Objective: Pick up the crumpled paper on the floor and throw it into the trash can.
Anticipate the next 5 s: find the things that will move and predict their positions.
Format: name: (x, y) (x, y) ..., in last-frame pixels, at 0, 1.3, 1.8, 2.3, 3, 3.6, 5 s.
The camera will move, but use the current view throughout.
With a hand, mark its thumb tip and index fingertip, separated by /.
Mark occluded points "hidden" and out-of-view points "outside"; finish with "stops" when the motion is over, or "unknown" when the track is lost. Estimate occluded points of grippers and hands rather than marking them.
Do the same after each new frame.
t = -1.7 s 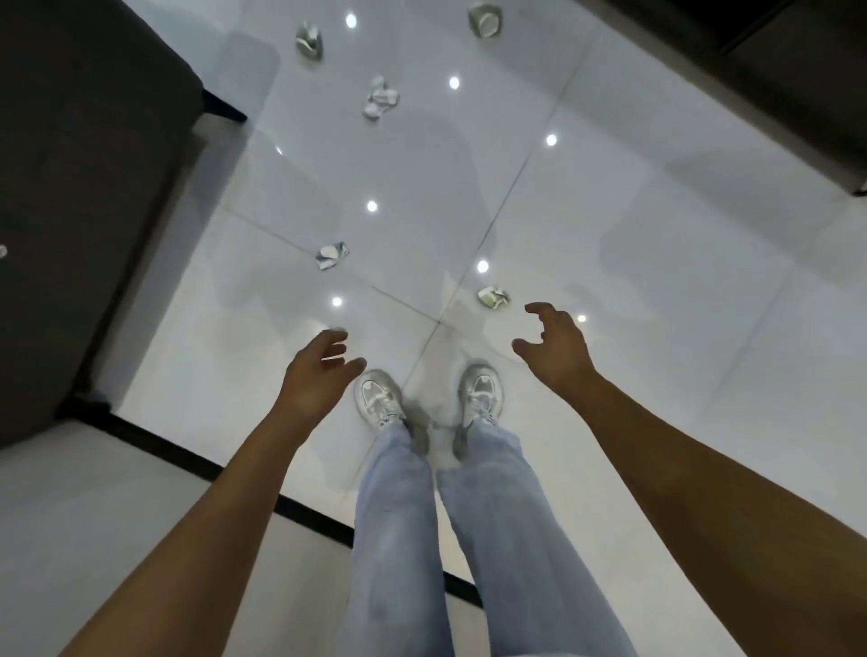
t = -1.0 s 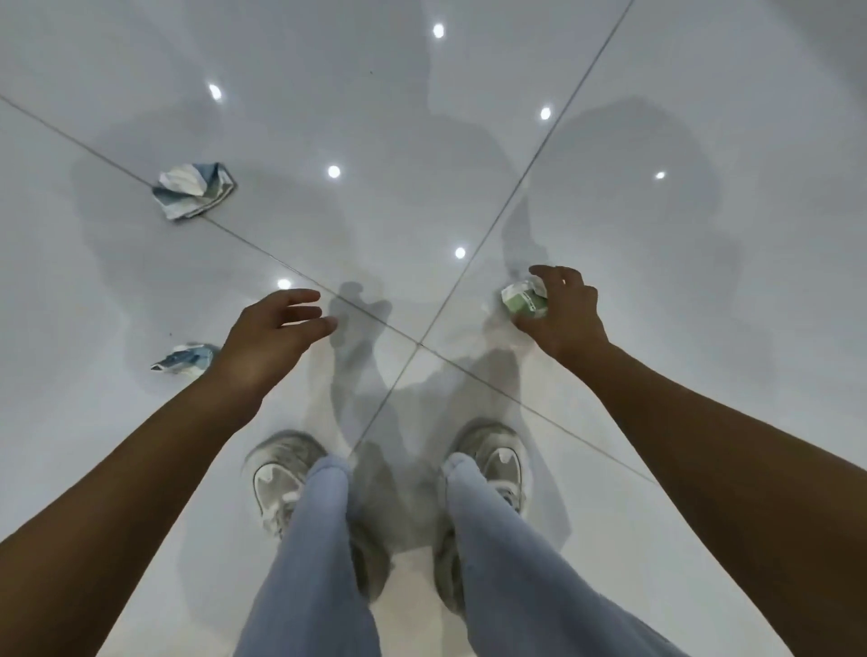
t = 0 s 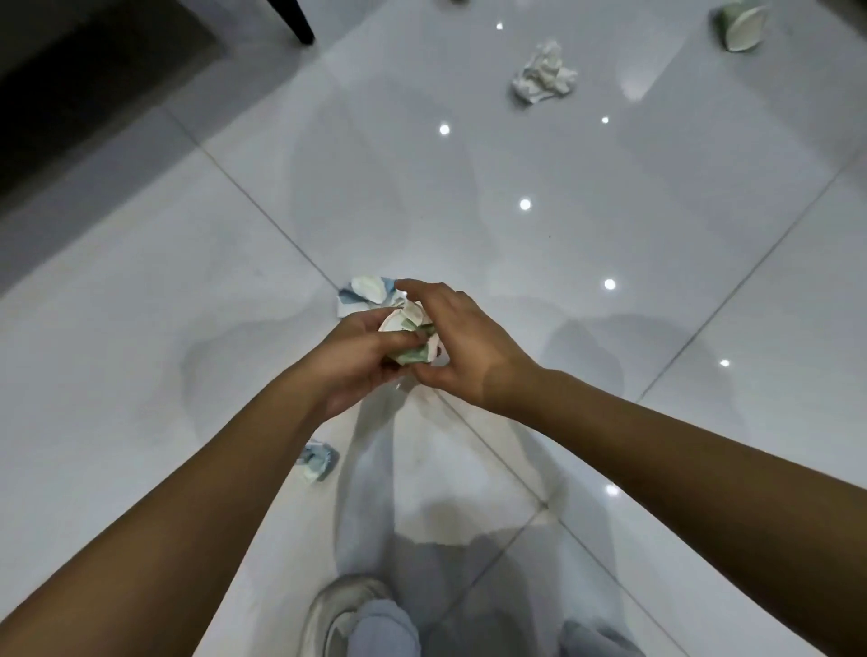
crumpled green and white paper cup: (410, 335) (285, 350) hidden hidden hidden hidden hidden
small crumpled blue and white paper cup: (316, 459) (412, 385) hidden hidden hidden hidden hidden
left hand: (423, 342)/(436, 321) (306, 357)/(297, 339) unknown
right hand: (411, 364)/(397, 282) (406, 404)/(388, 360) unknown

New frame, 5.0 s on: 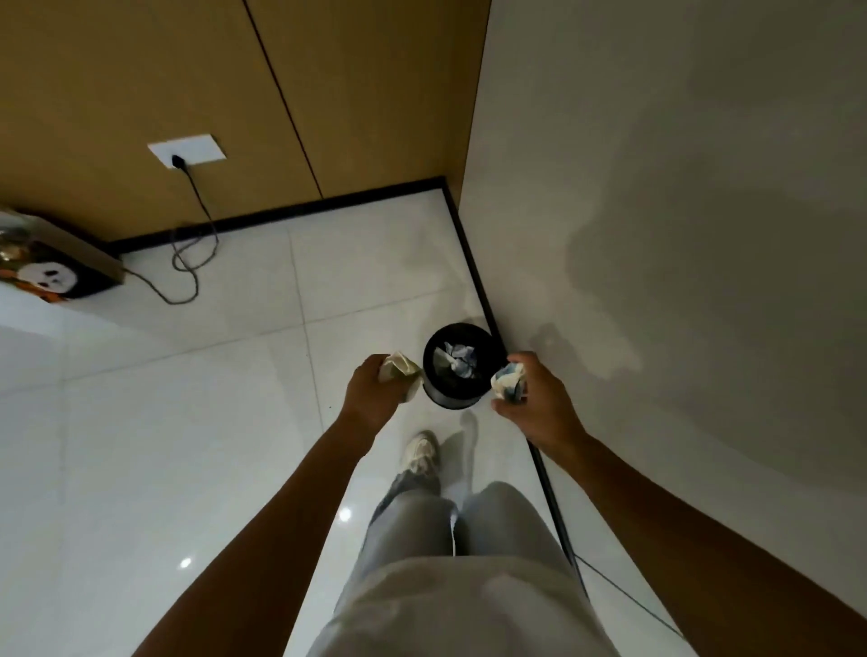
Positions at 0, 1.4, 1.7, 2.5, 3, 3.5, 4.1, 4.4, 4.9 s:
left hand: (420, 378)/(403, 365) (448, 342)/(434, 336) (387, 368)/(367, 358) outside unknown
right hand: (491, 402)/(506, 360) (484, 336)/(487, 313) (413, 341)/(403, 313) outside unknown

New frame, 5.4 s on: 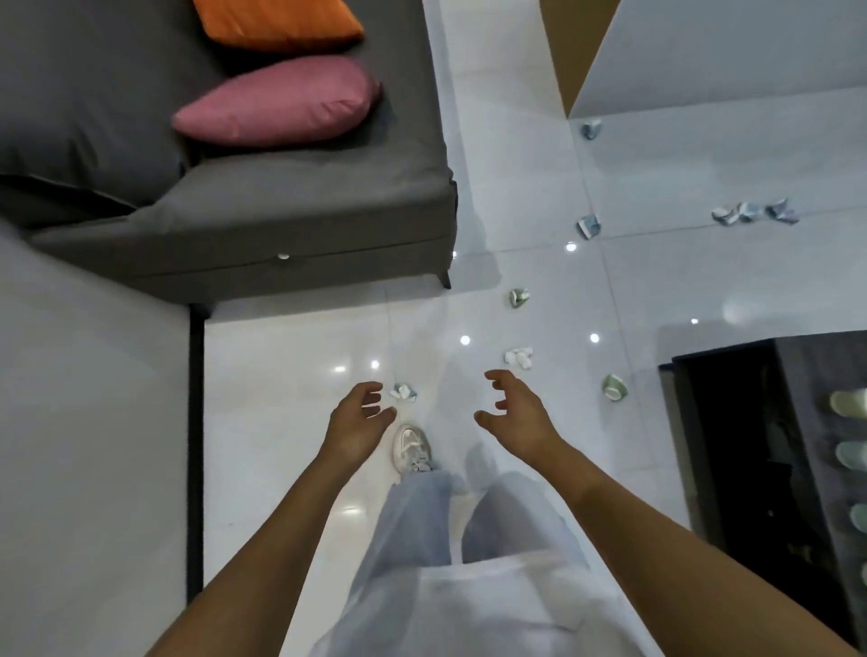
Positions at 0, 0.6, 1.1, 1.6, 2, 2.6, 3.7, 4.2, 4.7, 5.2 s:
flattened blue and white paper cup: (402, 393) (402, 393) (403, 377) (405, 361) (415, 331) (460, 328) (477, 313) (570, 388) outside outside
crumpled white tissue: (519, 358) (519, 358) (519, 358) (519, 358) (519, 358) (514, 357) (535, 331) (624, 479) outside outside
left hand: (392, 408)/(385, 385) (395, 402)/(385, 392) (383, 409)/(376, 402) (407, 360)/(401, 348) (423, 330)/(418, 318) (468, 328)/(467, 319) (495, 317)/(488, 302) (593, 412)/(603, 383) outside outside
right hand: (474, 411)/(484, 373) (431, 383)/(432, 365) (408, 400)/(392, 384) (403, 367)/(402, 351) (424, 341)/(427, 316) (507, 359)/(517, 345) (546, 332)/(543, 318) (638, 490)/(651, 469) outside outside

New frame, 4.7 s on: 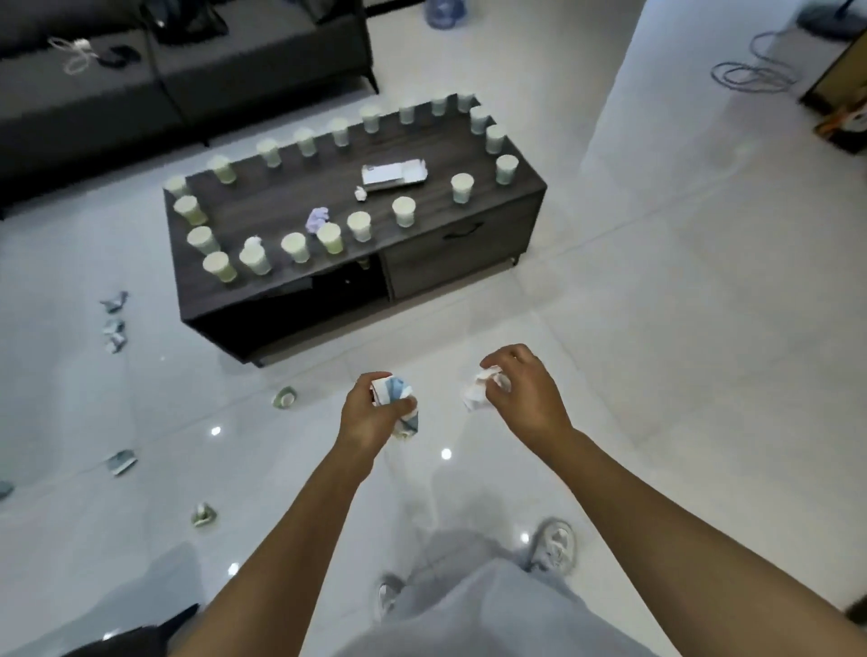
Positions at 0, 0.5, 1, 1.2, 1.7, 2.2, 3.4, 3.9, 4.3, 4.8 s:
flattened blue and white paper cup: (396, 402) (778, 321) outside outside outside outside outside outside outside hidden
crumpled white tissue: (485, 386) outside outside outside outside outside outside hidden hidden hidden
left hand: (413, 402)/(396, 380) (805, 324)/(783, 300) outside outside outside outside outside outside outside outside
right hand: (496, 379)/(483, 365) outside outside outside outside outside outside outside outside outside

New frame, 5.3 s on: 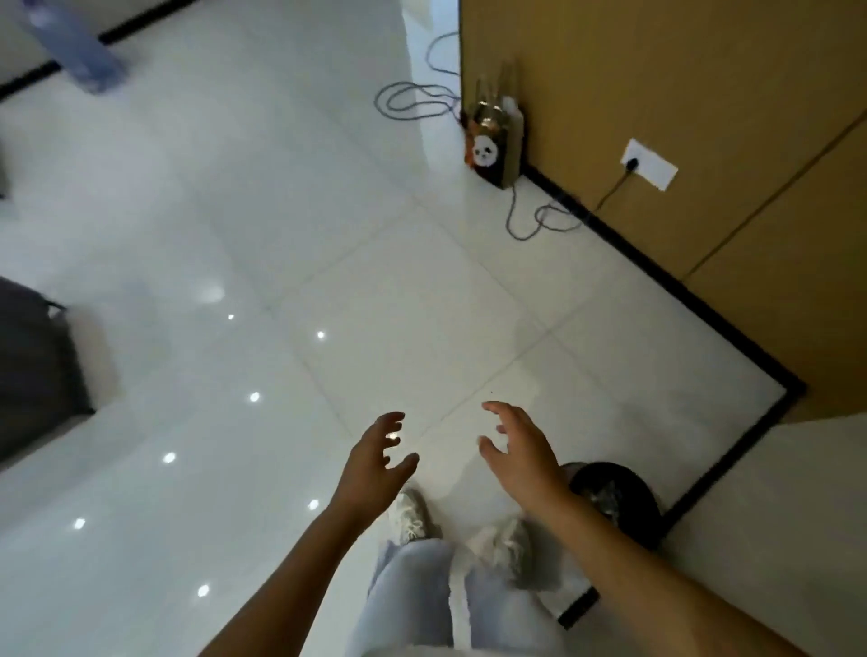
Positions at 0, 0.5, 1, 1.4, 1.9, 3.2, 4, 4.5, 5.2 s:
left hand: (417, 456)/(405, 414) outside outside outside outside outside outside outside outside
right hand: (479, 436)/(481, 403) outside outside outside outside outside outside outside outside

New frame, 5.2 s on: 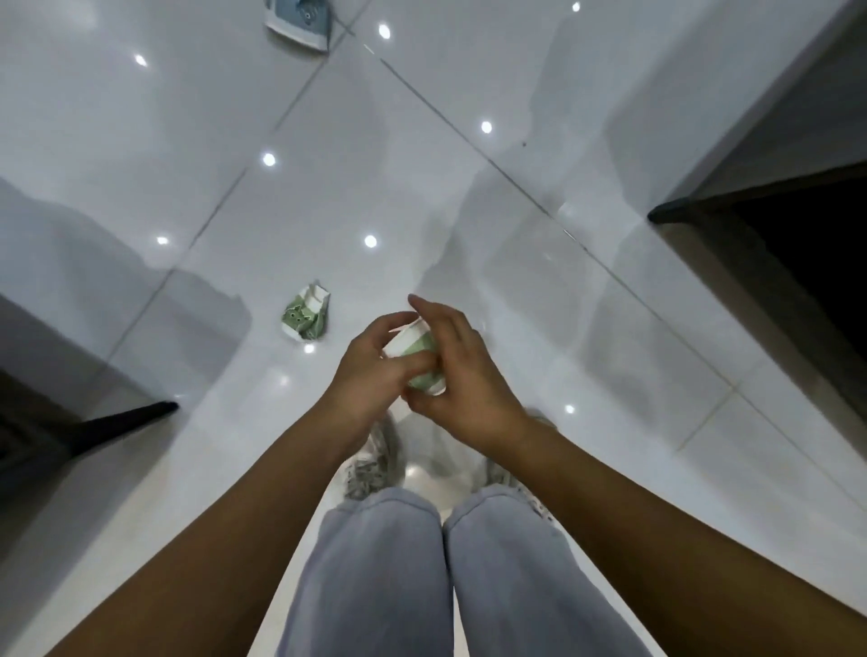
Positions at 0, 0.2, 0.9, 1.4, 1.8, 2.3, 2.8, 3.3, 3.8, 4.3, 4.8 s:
dented green paper cup: (416, 356) (352, 369) (224, 396) (162, 413) hidden hidden hidden hidden hidden hidden outside
crushed green paper cup: (306, 312) (306, 312) (301, 327) (286, 336) hidden hidden hidden hidden hidden hidden outside
left hand: (434, 361)/(425, 316) (367, 374)/(357, 338) (227, 391)/(198, 381) (157, 412)/(119, 395) unknown
right hand: (403, 386)/(412, 294) (332, 412)/(339, 294) (307, 340)/(285, 300) (273, 369)/(269, 311) unknown

